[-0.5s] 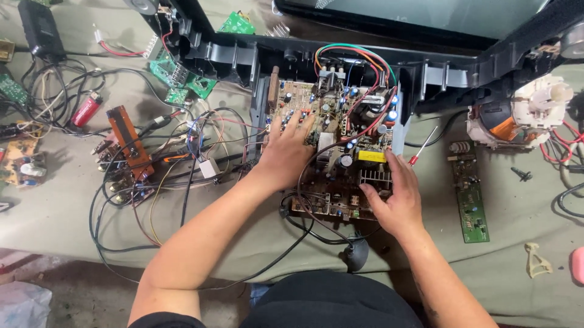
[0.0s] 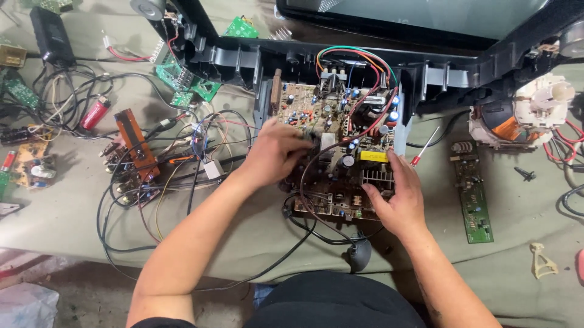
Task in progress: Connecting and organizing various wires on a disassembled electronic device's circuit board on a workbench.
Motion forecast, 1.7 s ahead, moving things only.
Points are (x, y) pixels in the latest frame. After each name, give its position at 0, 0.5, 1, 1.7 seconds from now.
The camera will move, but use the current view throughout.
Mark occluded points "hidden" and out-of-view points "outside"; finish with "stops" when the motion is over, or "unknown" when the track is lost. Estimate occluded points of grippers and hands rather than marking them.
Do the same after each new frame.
bundle of thin wires: (248, 146) (261, 137) stops

